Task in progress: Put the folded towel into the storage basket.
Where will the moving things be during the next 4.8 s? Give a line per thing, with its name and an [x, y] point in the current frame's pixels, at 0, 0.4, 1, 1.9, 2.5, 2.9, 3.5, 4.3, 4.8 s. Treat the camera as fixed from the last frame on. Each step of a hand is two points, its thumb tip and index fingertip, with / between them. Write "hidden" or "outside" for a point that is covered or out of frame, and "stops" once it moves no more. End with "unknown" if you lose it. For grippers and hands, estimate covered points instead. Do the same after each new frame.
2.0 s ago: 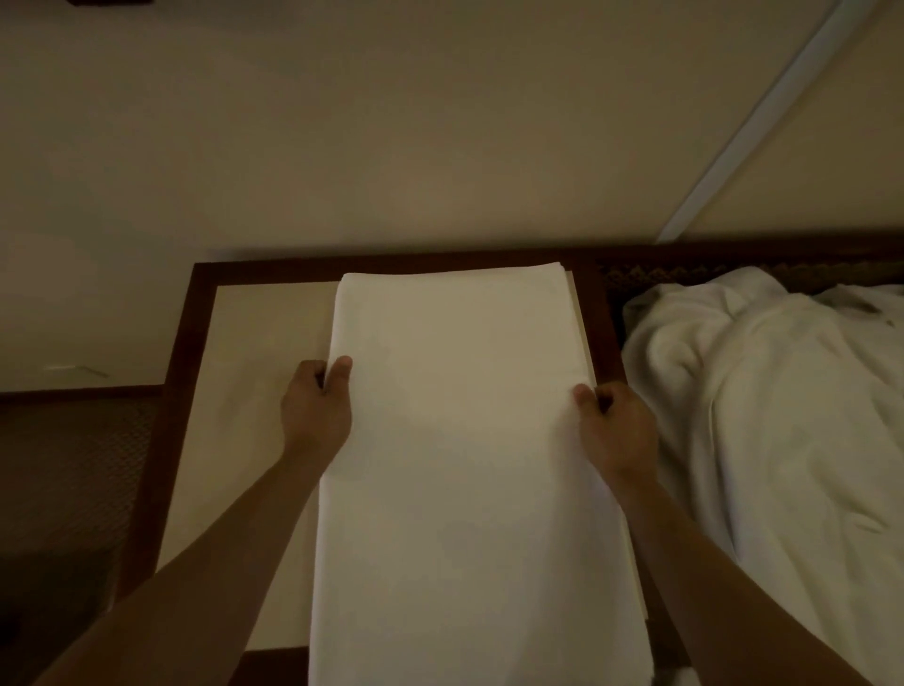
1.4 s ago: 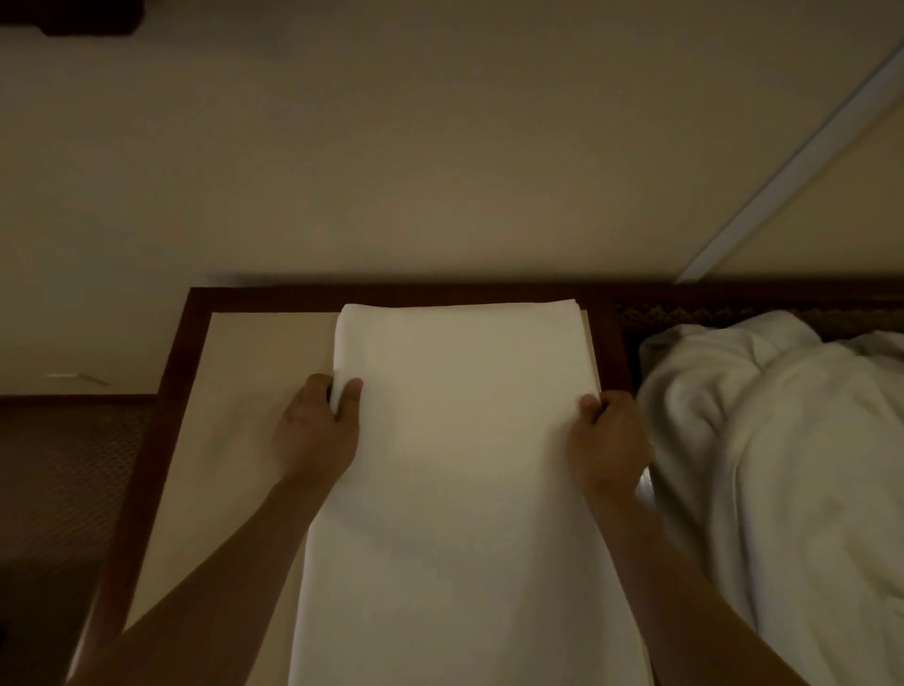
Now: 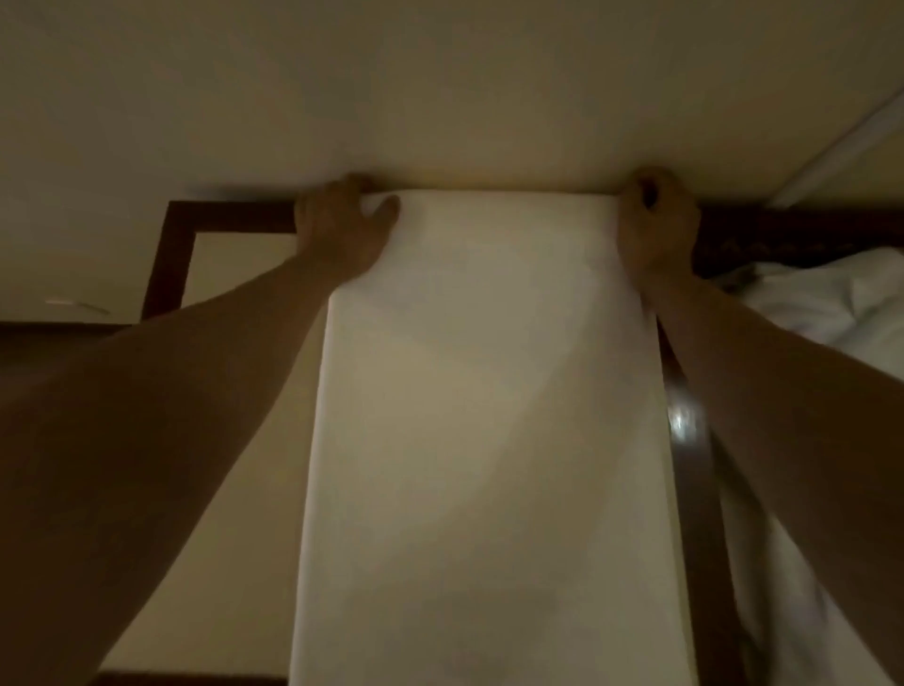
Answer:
white towel with gold hotel lettering: [492, 438] [488, 502] [486, 597] [494, 566] [488, 616] outside outside [489, 432] [482, 466]
left hand: [389, 198]/[366, 197] [322, 534]/[295, 468] outside outside outside outside outside [310, 430]/[307, 425] [310, 555]/[285, 519]
right hand: [635, 181]/[626, 191] [654, 513]/[677, 462] outside outside outside outside outside [639, 430]/[658, 419] [639, 576]/[694, 544]

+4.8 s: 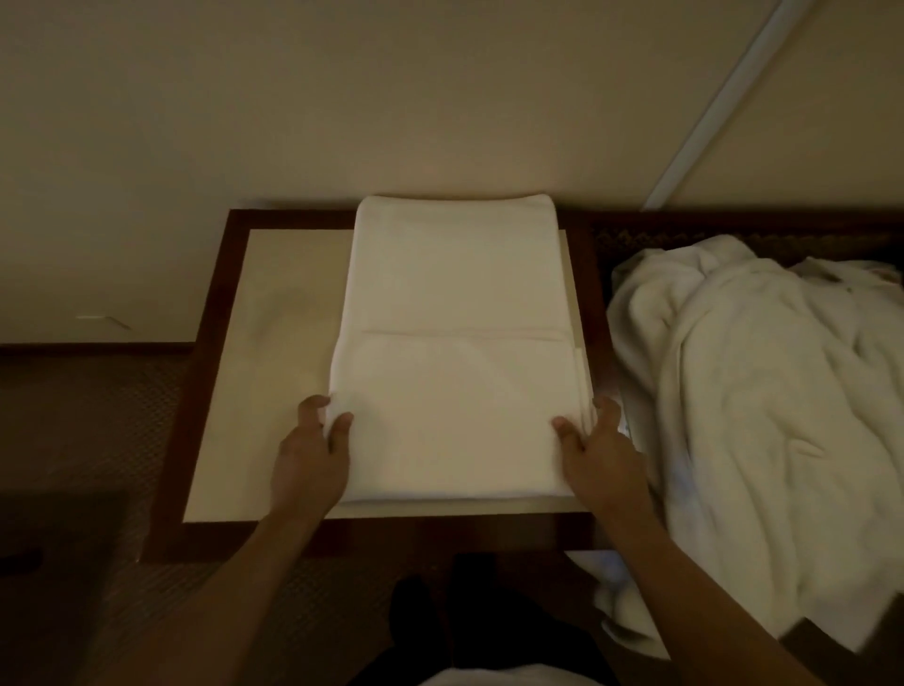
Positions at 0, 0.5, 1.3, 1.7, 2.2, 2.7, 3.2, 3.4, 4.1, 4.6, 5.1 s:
white towel with gold hotel lettering: [458, 354] [458, 350] [445, 391] [431, 469] [443, 398] [388, 471] [390, 468] [398, 479] outside outside outside
left hand: [344, 415]/[324, 399] [366, 376]/[349, 339] [294, 499]/[307, 468] [220, 478]/[221, 446] [357, 333]/[334, 326] [293, 499]/[271, 479] [320, 477]/[303, 489] [340, 487]/[313, 487] outside outside outside
right hand: [563, 418]/[599, 403] [566, 366]/[589, 337] [559, 525]/[556, 489] [601, 526]/[601, 492] [556, 347]/[567, 344] [517, 555]/[533, 565] [424, 464]/[469, 463] [436, 495]/[452, 497] outside outside outside

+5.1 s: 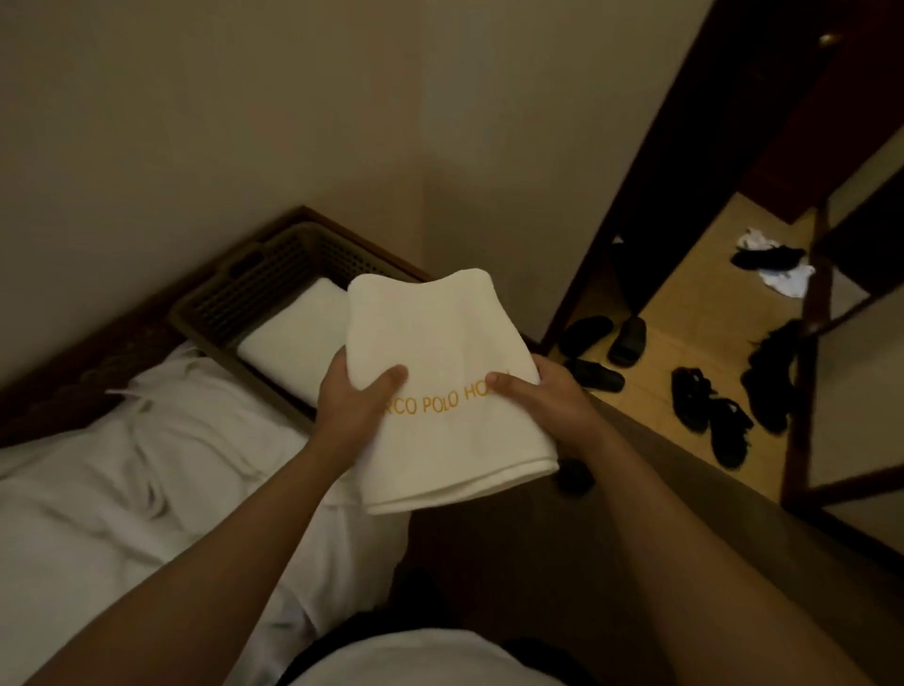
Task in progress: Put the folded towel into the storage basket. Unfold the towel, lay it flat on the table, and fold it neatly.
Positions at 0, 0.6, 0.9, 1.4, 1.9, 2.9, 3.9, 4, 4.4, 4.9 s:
white towel with gold hotel lettering: [441, 389] [337, 303] [334, 327] [341, 346] [334, 336] stops
white towel: hidden hidden hidden hidden hidden [7, 604] outside outside outside hidden
left hand: [402, 365]/[373, 346] [305, 285]/[266, 285] [325, 322]/[293, 345] [360, 382]/[326, 397] [248, 423]/[225, 425] [13, 432]/[31, 428] outside outside unknown
right hand: [487, 377]/[495, 365] [365, 259]/[367, 263] [386, 304]/[388, 312] [411, 343]/[414, 342] [291, 396]/[255, 383] [103, 478]/[89, 404] outside outside outside unknown

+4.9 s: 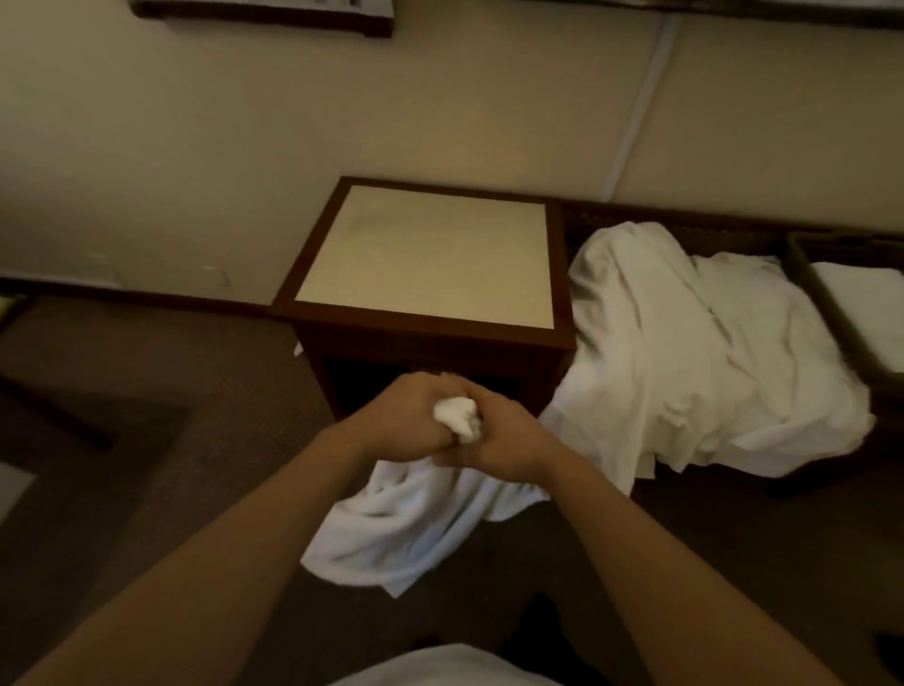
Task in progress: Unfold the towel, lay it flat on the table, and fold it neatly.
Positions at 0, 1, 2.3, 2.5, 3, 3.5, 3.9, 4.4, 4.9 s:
white towel: [424, 502] [433, 462] [433, 526] [453, 508] [452, 482] [425, 500] [429, 525] [455, 519] [444, 529]
left hand: [462, 432]/[474, 412] [404, 416]/[447, 378] [455, 474]/[445, 472] [433, 437]/[437, 450] [471, 432]/[475, 384] [424, 437]/[426, 414] [439, 437]/[453, 445] [435, 442]/[464, 443] [470, 450]/[477, 441]
right hand: [437, 446]/[437, 387] [432, 504]/[433, 446] [441, 455]/[452, 459] [461, 436]/[459, 421] [487, 429]/[461, 364] [514, 414]/[496, 417] [471, 431]/[463, 432] [474, 433]/[472, 416] [481, 439]/[471, 437]

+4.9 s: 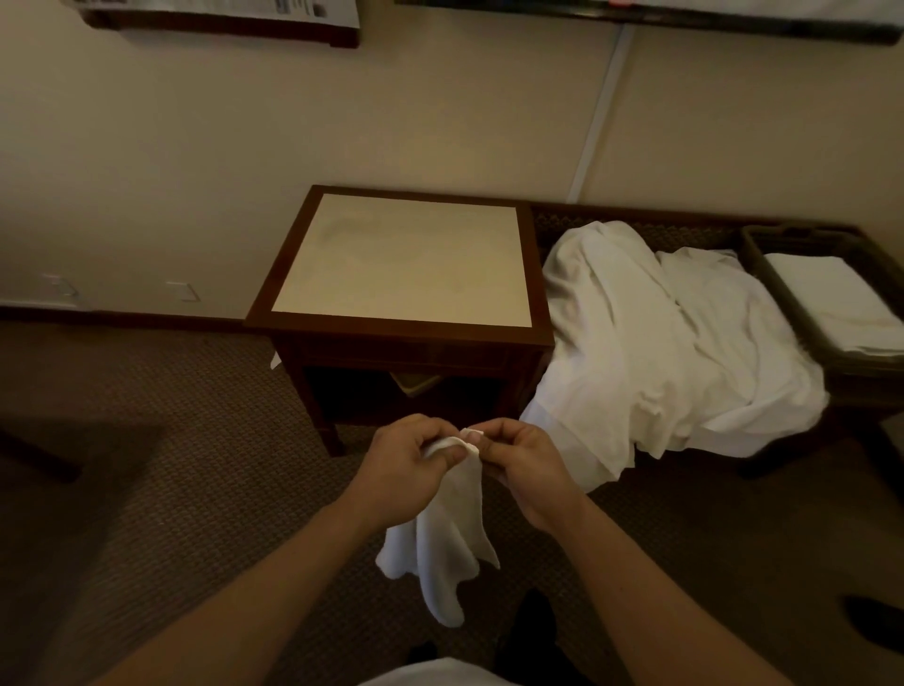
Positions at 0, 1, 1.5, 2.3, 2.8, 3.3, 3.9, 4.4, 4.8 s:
white towel: [441, 526] [490, 504] [488, 494] [473, 475] [506, 429] [484, 431] [422, 413] [455, 415] [446, 362]
left hand: [461, 447]/[468, 438] [483, 449]/[486, 454] [470, 459]/[468, 461] [405, 454]/[411, 458] [422, 470]/[419, 480] [367, 404]/[378, 399] [304, 333]/[324, 315] [333, 333]/[333, 334] [366, 255]/[357, 270]
right hand: [471, 436]/[461, 434] [487, 390]/[483, 388] [515, 386]/[506, 379] [566, 350]/[558, 345] [578, 280]/[571, 269] [635, 306]/[634, 293] [605, 358]/[596, 351] [628, 336]/[615, 334] [633, 280]/[623, 278]

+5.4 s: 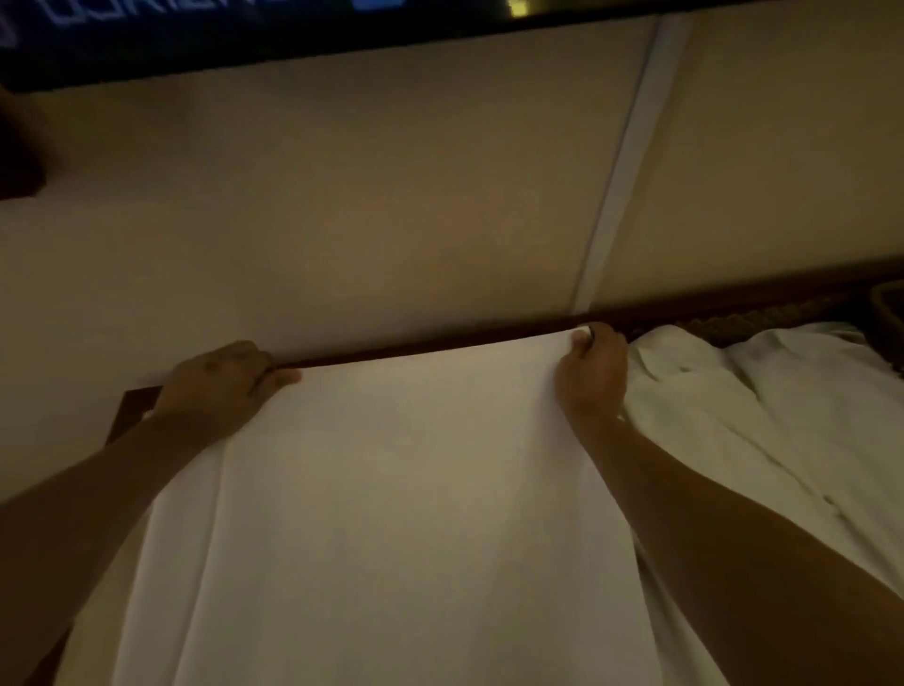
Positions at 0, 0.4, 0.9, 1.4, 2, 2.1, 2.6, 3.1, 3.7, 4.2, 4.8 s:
white towel: [403, 523] [419, 468] [388, 472] [362, 487] [345, 486] [341, 488] [332, 509] [327, 571] [327, 621] [340, 616] [333, 617]
left hand: [292, 371]/[271, 380] [343, 344]/[325, 349] [287, 362]/[275, 383] [212, 378]/[212, 377] [147, 413]/[165, 415] [152, 422]/[162, 412] [135, 405]/[134, 392] outside/[93, 641] outside outside outside/[99, 682]
right hand: [590, 335]/[584, 334] [563, 315]/[559, 317] [343, 380]/[351, 352] [344, 377]/[354, 346] [258, 408]/[284, 371] [255, 409]/[283, 372] [263, 412]/[286, 373] [277, 677]/[306, 601] outside/[302, 614] outside/[304, 616] outside/[498, 613]

